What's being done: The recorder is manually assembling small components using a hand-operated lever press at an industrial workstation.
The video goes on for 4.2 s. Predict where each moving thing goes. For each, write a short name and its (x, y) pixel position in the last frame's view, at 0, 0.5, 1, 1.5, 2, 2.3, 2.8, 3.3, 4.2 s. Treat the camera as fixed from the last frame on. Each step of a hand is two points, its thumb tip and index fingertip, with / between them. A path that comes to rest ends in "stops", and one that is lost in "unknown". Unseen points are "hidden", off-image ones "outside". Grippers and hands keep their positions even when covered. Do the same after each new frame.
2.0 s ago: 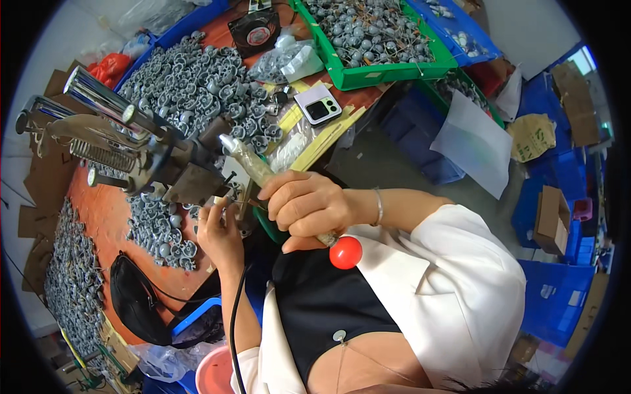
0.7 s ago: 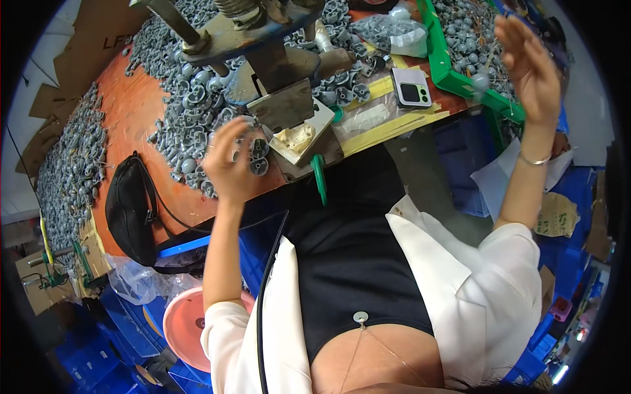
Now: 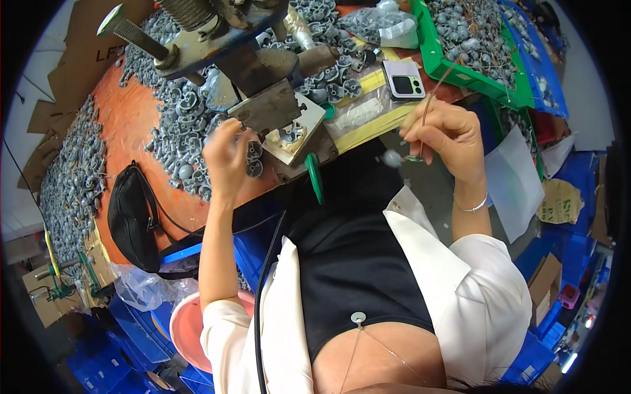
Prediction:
wire with gray ball end: (422, 123) (398, 152) (324, 161) (296, 158) (289, 166) (294, 198) (304, 167) (305, 169) (294, 150)
small gray plastic joint piece: hidden hidden (208, 116) (264, 156) (266, 160) (282, 200) (272, 161) (294, 169) (289, 152)
left hand: (252, 135)/(253, 128) (232, 123)/(225, 121) (201, 121)/(199, 107) (275, 147)/(268, 138) (273, 152)/(269, 149) (281, 184)/(285, 177) (273, 169)/(266, 145) (294, 178)/(290, 155) (296, 164)/(286, 152)
right hand: (422, 127)/(413, 133) (396, 146)/(394, 162) (328, 166)/(326, 169) (295, 155)/(301, 160) (296, 176)/(297, 164) (301, 194)/(297, 182) (313, 174)/(328, 180) (309, 175)/(319, 181) (296, 153)/(296, 145)

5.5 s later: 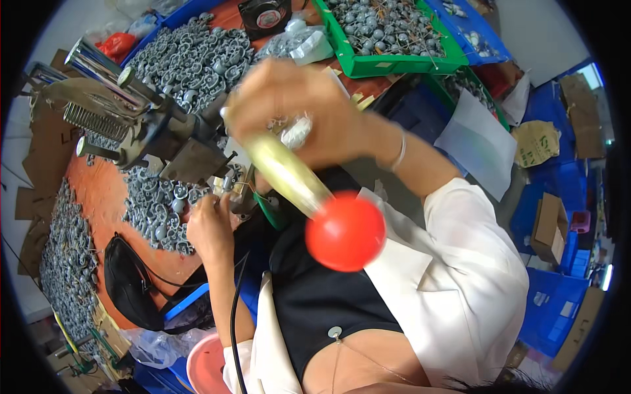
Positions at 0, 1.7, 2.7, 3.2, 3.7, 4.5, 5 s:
press lever with red ball knob: (281, 169) (179, 104) stops
wire with gray ball end: hidden (393, 7) (271, 200) (241, 197) (239, 205) (243, 205) (240, 200)
small gray plastic joint piece: hidden hidden (130, 211) (198, 198) (218, 196) (228, 198) (235, 200)
left hand: (228, 195)/(221, 201) (156, 200)/(151, 194) (135, 204)/(128, 199) (187, 204)/(189, 189) (206, 204)/(216, 192) (238, 210)/(230, 191) (236, 211)/(222, 198)
right hand: (258, 147)/(252, 120) outside (289, 202)/(281, 206) (249, 196)/(250, 193) (248, 205)/(259, 205) (243, 197)/(241, 200) (238, 200)/(232, 194)

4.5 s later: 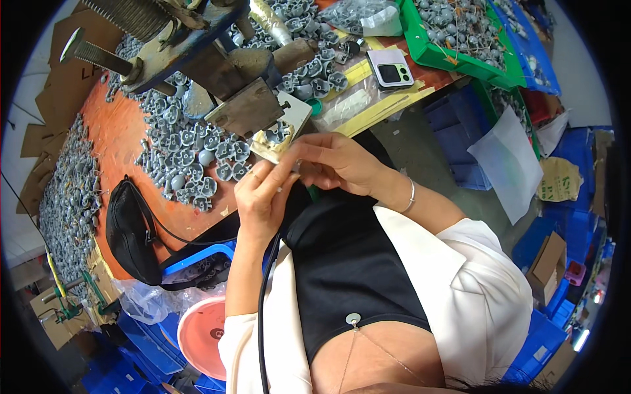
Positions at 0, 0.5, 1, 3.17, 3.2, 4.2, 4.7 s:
wire with gray ball end: (296, 165) (293, 160) (285, 146) hidden hidden hidden hidden
wire with gray ball end: hidden hidden hidden (460, 76) (457, 75) (380, 114) (348, 136)
gray plastic half shell: hidden hidden hidden (168, 148) (169, 148) (267, 140) (274, 136)
small gray plastic joint piece: (277, 155) (286, 158) (270, 140) hidden hidden hidden hidden
left hand: (288, 171)/(285, 147) (282, 171)/(271, 154) (273, 146)/(267, 134) (178, 144)/(166, 141) (178, 146)/(166, 142) (281, 145)/(269, 135) (164, 130)/(157, 125)
right hand: (300, 157)/(294, 159) (291, 160)/(285, 151) (291, 145)/(297, 141) (486, 69)/(457, 48) (477, 68)/(448, 48) (370, 118)/(359, 125) (350, 147)/(338, 145)

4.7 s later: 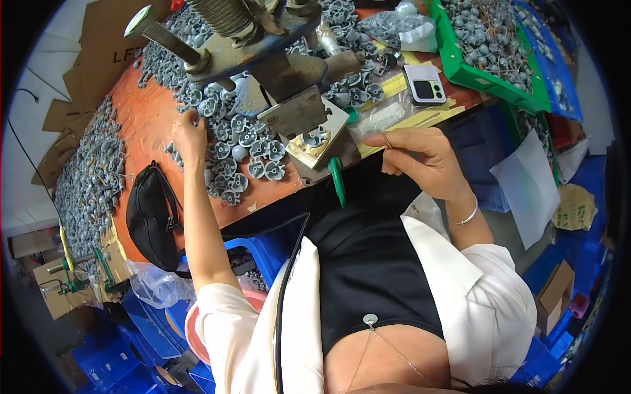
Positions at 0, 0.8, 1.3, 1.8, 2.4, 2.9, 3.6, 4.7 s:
press lever with red ball knob: (326, 35) (326, 35) (326, 35) (326, 35) (326, 35) (413, 165) (329, 38) (329, 38)
wire with gray ball end: (387, 144) (322, 160) (328, 151) (321, 152) (332, 150) (337, 144) (117, 141) hidden
small gray plastic joint piece: (194, 119) (297, 151) (318, 156) (317, 154) (305, 142) (311, 144) hidden hidden
left hand: (202, 117)/(195, 111) (291, 162)/(284, 144) (313, 169)/(316, 160) (316, 165)/(311, 151) (310, 150)/(309, 137) (317, 149)/(313, 139) (109, 151)/(116, 143) (256, 131)/(249, 124)
right hand: (388, 154)/(377, 150) (331, 165)/(343, 166) (335, 151)/(333, 153) (323, 155)/(321, 145) (349, 72)/(347, 66) (378, 195)/(408, 178) (471, 37)/(484, 47) unknown

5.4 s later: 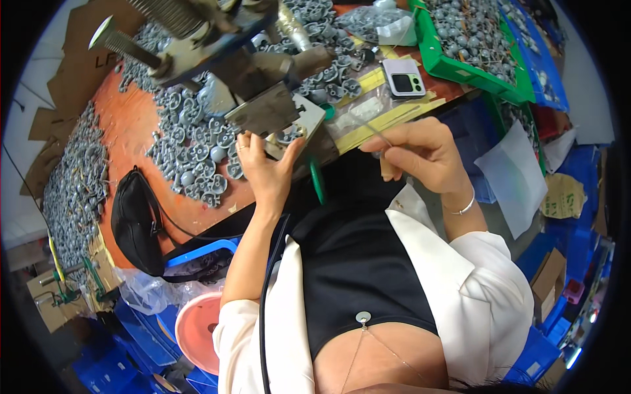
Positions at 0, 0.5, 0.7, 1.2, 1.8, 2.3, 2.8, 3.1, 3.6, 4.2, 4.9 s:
press lever with red ball knob: (291, 27) (291, 27) (291, 27) (291, 27) (291, 27) (291, 27) (291, 27) (291, 27) (291, 27) (325, 5) (295, 36)
wire with gray ball end: (385, 143) (332, 190) (345, 177) (335, 165) (286, 158) (288, 163) (320, 144) (307, 143) (298, 140) (317, 144) (319, 192)
gray plastic half shell: (289, 135) (284, 137) (291, 135) (291, 135) (291, 135) (291, 135) (291, 135) (291, 134) (290, 132) (296, 129) (288, 203)
small gray plastic joint piece: hidden hidden hidden (152, 135) (242, 145) (278, 161) (309, 142) (302, 144) (284, 138) (285, 140) hidden
left hand: (300, 142)/(275, 131) (298, 146)/(269, 133) (250, 137)/(234, 121) (162, 131)/(157, 130) (242, 153)/(236, 132) (282, 171)/(269, 145) (228, 164)/(236, 152) (273, 162)/(260, 149) (285, 145)/(280, 134) (293, 144)/(288, 133) (238, 192)/(258, 196)
right hand: (392, 154)/(374, 150) (354, 182)/(341, 182) (361, 179)/(360, 184) (354, 170)/(347, 173) (295, 163)/(308, 171) (297, 165)/(308, 167) (312, 131)/(314, 133) (304, 142)/(307, 136) (301, 145)/(299, 122) outside (410, 19)/(410, 20)

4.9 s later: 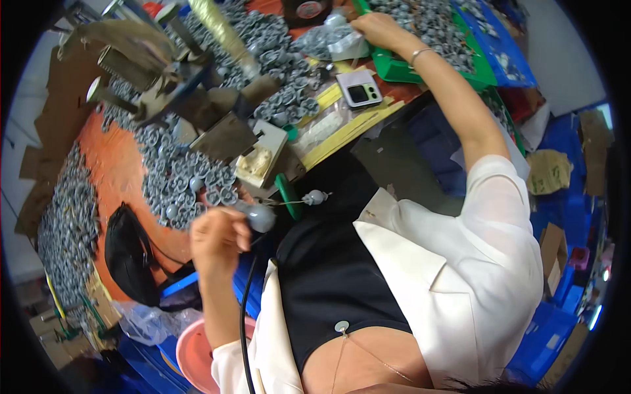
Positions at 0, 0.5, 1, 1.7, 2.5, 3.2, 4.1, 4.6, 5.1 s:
wire with gray ball end: hidden hidden (432, 35) (375, 126) (310, 156) (272, 178) (270, 177) (276, 152) (270, 160)
gray plastic half shell: hidden hidden (166, 169) (249, 160) (259, 155) stops
small gray plastic joint piece: hidden hidden hidden hidden (172, 160) (238, 172) (259, 175) (274, 152) (252, 161)
left hand: (212, 209)/(231, 212) (144, 178)/(136, 173) (172, 164)/(167, 157) (260, 165)/(246, 156) (179, 161)/(172, 157) (246, 178)/(237, 162) (262, 183)/(257, 163) (207, 180)/(200, 168) (255, 169)/(248, 161)
right hand: (365, 29)/(365, 30) outside (451, 37)/(424, 25) (342, 130)/(330, 127) (322, 156)/(305, 156) (280, 180)/(289, 179) (281, 178)/(286, 177) (279, 147)/(282, 145) (270, 162)/(268, 145)

